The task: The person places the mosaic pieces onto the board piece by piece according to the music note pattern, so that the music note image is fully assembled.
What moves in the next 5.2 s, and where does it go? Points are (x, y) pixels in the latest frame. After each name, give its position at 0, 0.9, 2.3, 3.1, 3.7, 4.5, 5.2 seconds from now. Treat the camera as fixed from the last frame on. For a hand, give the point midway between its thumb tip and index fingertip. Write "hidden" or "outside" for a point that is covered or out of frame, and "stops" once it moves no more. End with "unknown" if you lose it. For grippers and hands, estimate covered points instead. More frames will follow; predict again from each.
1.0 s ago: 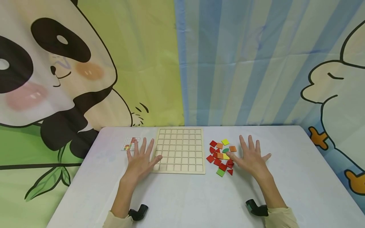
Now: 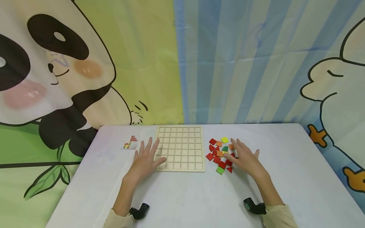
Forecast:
red square tile: (222, 165) (222, 165) (221, 167) (219, 167) (217, 161) (213, 159) (196, 137)
right hand: (227, 148) (228, 156) (218, 172) (217, 171) (216, 163) (212, 162) (194, 139)

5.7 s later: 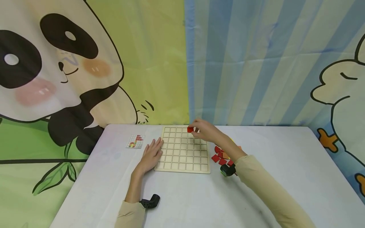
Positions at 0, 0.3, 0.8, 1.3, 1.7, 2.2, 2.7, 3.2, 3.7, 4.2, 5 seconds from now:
red square tile: (190, 130) (189, 125) (189, 122) (185, 129) stops
right hand: (188, 131) (187, 127) (187, 124) (184, 132) (183, 132) (180, 134) (178, 133) (188, 182) (201, 192) (211, 167) (213, 161)

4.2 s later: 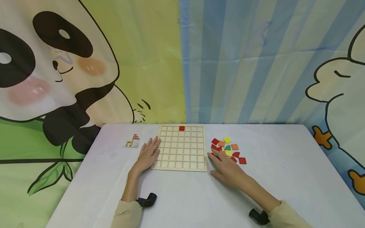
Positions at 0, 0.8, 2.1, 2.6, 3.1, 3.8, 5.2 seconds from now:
red square tile: (212, 156) (212, 156) (180, 135) stops
right hand: (208, 165) (209, 159) (179, 139) (178, 137) (199, 188) (228, 171) (233, 168)

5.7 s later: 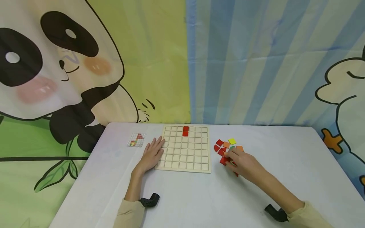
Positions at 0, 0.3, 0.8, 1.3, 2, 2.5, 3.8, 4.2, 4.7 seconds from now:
red square tile: (228, 160) (196, 149) (184, 142) stops
red square tile: (250, 163) (250, 163) (250, 163) (250, 163) (250, 163) (250, 163) (229, 158) (196, 142) (191, 140)
right hand: (225, 163) (195, 151) (185, 145) (183, 143) (189, 166) (222, 194) (226, 160) (193, 145) (189, 142)

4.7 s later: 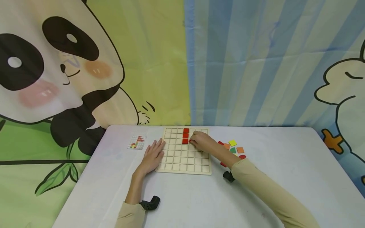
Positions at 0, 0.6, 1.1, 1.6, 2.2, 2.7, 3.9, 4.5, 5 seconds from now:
red square tile: (220, 144) (220, 144) (220, 144) (220, 144) (220, 144) (219, 143) (191, 136) stops
right hand: (189, 144) (190, 148) (205, 186) (225, 194) (220, 149) (219, 148) (189, 137) (196, 147) (227, 173)

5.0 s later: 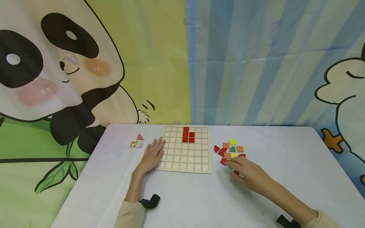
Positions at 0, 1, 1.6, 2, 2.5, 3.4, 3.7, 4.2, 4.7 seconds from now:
red square tile: (224, 161) (224, 161) (223, 161) (210, 151) (197, 141) stops
right hand: (226, 172) (226, 168) (223, 169) (211, 155) (199, 144) (198, 143) (201, 148) (239, 165) (239, 178)

